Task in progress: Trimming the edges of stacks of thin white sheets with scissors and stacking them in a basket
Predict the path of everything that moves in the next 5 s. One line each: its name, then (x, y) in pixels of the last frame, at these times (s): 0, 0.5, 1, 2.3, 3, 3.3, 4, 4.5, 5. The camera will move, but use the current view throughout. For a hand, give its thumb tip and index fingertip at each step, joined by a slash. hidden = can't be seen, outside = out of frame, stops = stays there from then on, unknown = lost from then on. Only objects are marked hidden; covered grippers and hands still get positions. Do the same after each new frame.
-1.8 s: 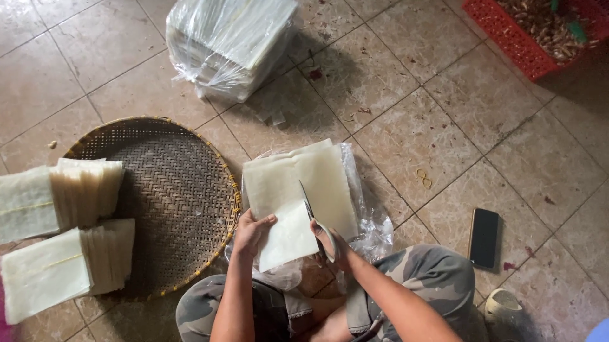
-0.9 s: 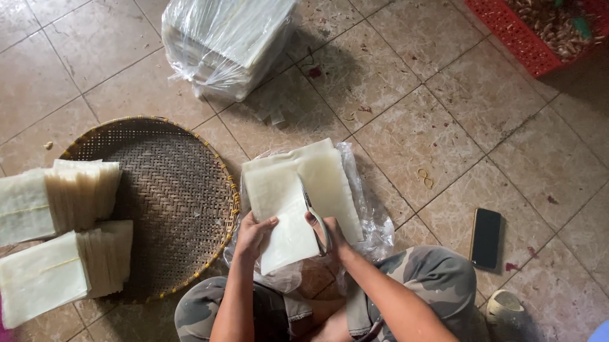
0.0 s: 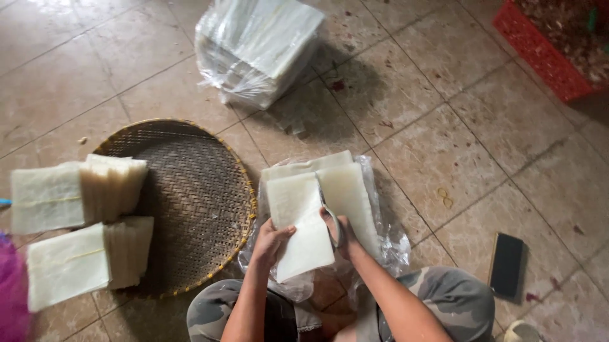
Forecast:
scissors: (326, 211) (327, 199) (333, 193) (407, 202) (390, 214) (348, 262) (320, 252) (323, 254) (322, 257)
stack of thin white sheets: (299, 224) (304, 226) (308, 226) (301, 247) (283, 228) (270, 199) (292, 206) stops
stack of thin white sheets: hidden (348, 208) (357, 219) stops
left hand: (295, 227)/(287, 220) (300, 228)/(292, 220) (302, 228)/(295, 219) (275, 277)/(266, 264) (256, 252)/(250, 246) (246, 225)/(238, 221) (267, 231)/(259, 228) (270, 231)/(263, 227) (274, 231)/(263, 224)
right hand: (322, 207)/(321, 227) (325, 192)/(315, 208) (326, 200)/(325, 206) (366, 230)/(372, 214) (367, 233)/(373, 231) (349, 272)/(341, 288) (311, 267)/(316, 269) (310, 269)/(324, 278) (314, 273)/(332, 285)

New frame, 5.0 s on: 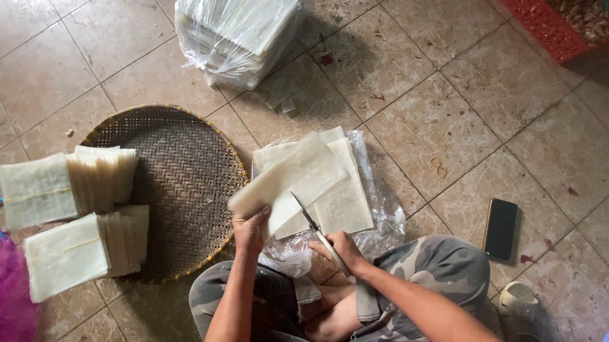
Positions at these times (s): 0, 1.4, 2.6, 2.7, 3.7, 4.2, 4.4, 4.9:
scissors: (316, 229) (315, 218) (306, 210) (304, 210) (317, 182) (306, 201) (305, 207) (329, 172)
stack of thin white sheets: (288, 183) (298, 201) (282, 213) (281, 214) (260, 206) (232, 207) (220, 203) (304, 194)
left hand: (267, 207)/(256, 201) (281, 212)/(271, 208) (280, 217)/(270, 214) (278, 217)/(269, 215) (258, 210)/(248, 208) (231, 206)/(225, 214) (223, 202)/(219, 211) (311, 201)/(292, 199)
right hand: (309, 245)/(327, 255) (312, 227)/(319, 238) (306, 219)/(305, 225) (303, 221)/(304, 226) (324, 198)/(323, 201) (318, 198)/(323, 202) (320, 213)/(321, 213) (334, 187)/(337, 189)

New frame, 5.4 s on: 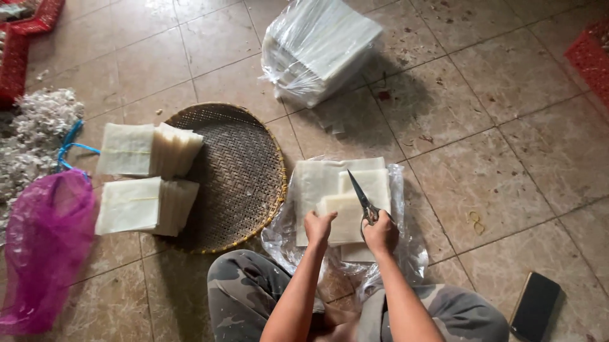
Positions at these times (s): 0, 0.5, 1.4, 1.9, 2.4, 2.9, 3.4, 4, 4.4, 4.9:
scissors: (365, 204) (368, 206) (404, 204) (396, 207) (401, 207) (342, 220) (381, 200) (413, 197) (362, 249) (349, 240)
stack of thin white sheets: (343, 217) (349, 219) (233, 198) stops
stack of thin white sheets: (367, 190) (367, 190) (367, 190) (367, 190) (363, 209) (320, 199) (334, 201) (334, 199) (302, 176) (318, 183)
left hand: (337, 213)/(319, 212) (346, 221)/(331, 214) (228, 198)/(203, 198) (360, 224)/(346, 223) (358, 226)/(343, 218) (319, 215)/(308, 183) (317, 218)/(317, 210) (314, 211)/(309, 209) (285, 196)/(283, 194) (302, 204)/(295, 203)
right hand: (367, 220)/(373, 221) (369, 221)/(373, 223) (398, 219)/(402, 221) (393, 222)/(396, 224) (399, 220)/(400, 220) (360, 214)/(359, 215) (385, 209)/(387, 202) (393, 199)/(398, 200) (361, 252)/(353, 260) (343, 247)/(344, 258)

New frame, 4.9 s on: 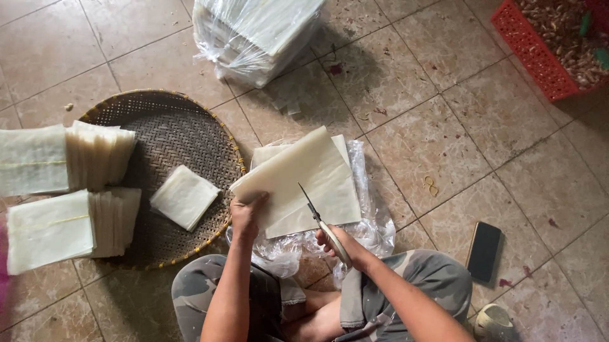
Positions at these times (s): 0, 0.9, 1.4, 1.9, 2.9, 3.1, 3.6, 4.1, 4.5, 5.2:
scissors: (320, 222) (318, 221) (319, 220) (320, 221) (317, 216) (313, 215) (311, 212) (363, 185) (331, 187) (328, 185)
stack of thin white sheets: (289, 175) (295, 178) (304, 183) (304, 184) (303, 200) (303, 202) (302, 199) (303, 195) (315, 184) (312, 190)
left hand: (266, 193)/(258, 192) (273, 195)/(266, 194) (281, 199)/(274, 196) (282, 203)/(275, 198) (283, 211)/(274, 205) (283, 213)/(274, 206) (283, 212)/(274, 205) (308, 201)/(296, 195) (321, 195)/(297, 190) (305, 191)/(292, 193)
right hand: (315, 231)/(316, 240) (312, 237)/(325, 250) (313, 235)/(324, 246) (319, 239)/(328, 248) (312, 232)/(318, 242) (305, 227)/(311, 235) (307, 227)/(313, 236) (363, 193)/(357, 200) (338, 204)/(341, 202) (334, 202)/(339, 199)

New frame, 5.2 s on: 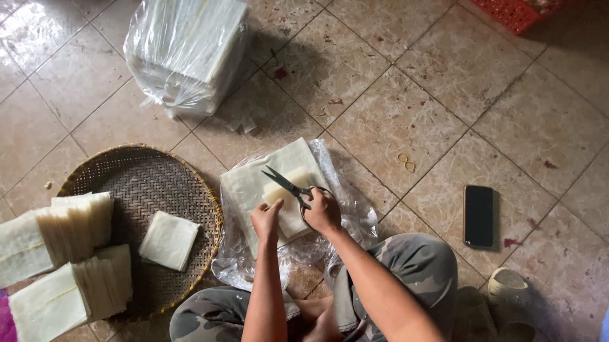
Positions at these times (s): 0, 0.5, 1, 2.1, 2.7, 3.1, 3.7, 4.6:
scissors: (296, 191) (307, 181) (315, 181) (315, 183) (324, 183) stops
stack of thin white sheets: (287, 198) (292, 200) (233, 206) (156, 245) (171, 244) (156, 245) stops
large stack of thin white sheets: (259, 190) (259, 190) (259, 190) (259, 190) (259, 190) (259, 190) (268, 204) (268, 201)
left hand: (281, 201)/(271, 205) (295, 203)/(278, 195) (229, 218)/(219, 215) (292, 213)/(273, 192) (159, 253)/(163, 244) (204, 238)/(194, 231) (252, 225)/(238, 218) (257, 216)/(252, 216)
right hand: (306, 205)/(310, 201) (317, 193)/(316, 198) (310, 197)/(316, 197) (319, 191)/(321, 197) (327, 188)/(329, 194) (330, 189)/(331, 195) (327, 196)/(328, 195) (326, 194)/(327, 192)

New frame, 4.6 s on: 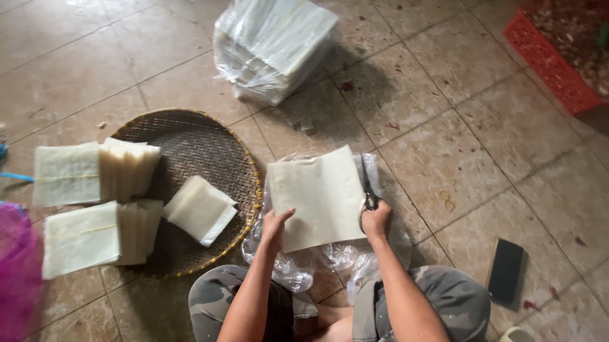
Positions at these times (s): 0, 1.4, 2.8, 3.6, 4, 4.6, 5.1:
scissors: (368, 193) (362, 231) (321, 242) (322, 239) (326, 238) (329, 233) (328, 230)
large stack of thin white sheets: (318, 198) (259, 163) (284, 169) (294, 176) (301, 184) (310, 192) (309, 197)
left hand: (294, 209)/(287, 209) (238, 196)/(237, 188) (260, 205)/(260, 196) (269, 212)/(267, 201) (277, 214)/(274, 206) (286, 218)/(282, 214) (283, 217)/(280, 212)
right hand: (367, 207)/(368, 205) (368, 236)/(354, 246) (326, 249)/(318, 262) (321, 252)/(316, 264) (316, 248)/(322, 259) (323, 238)/(326, 256) (317, 235)/(326, 256)

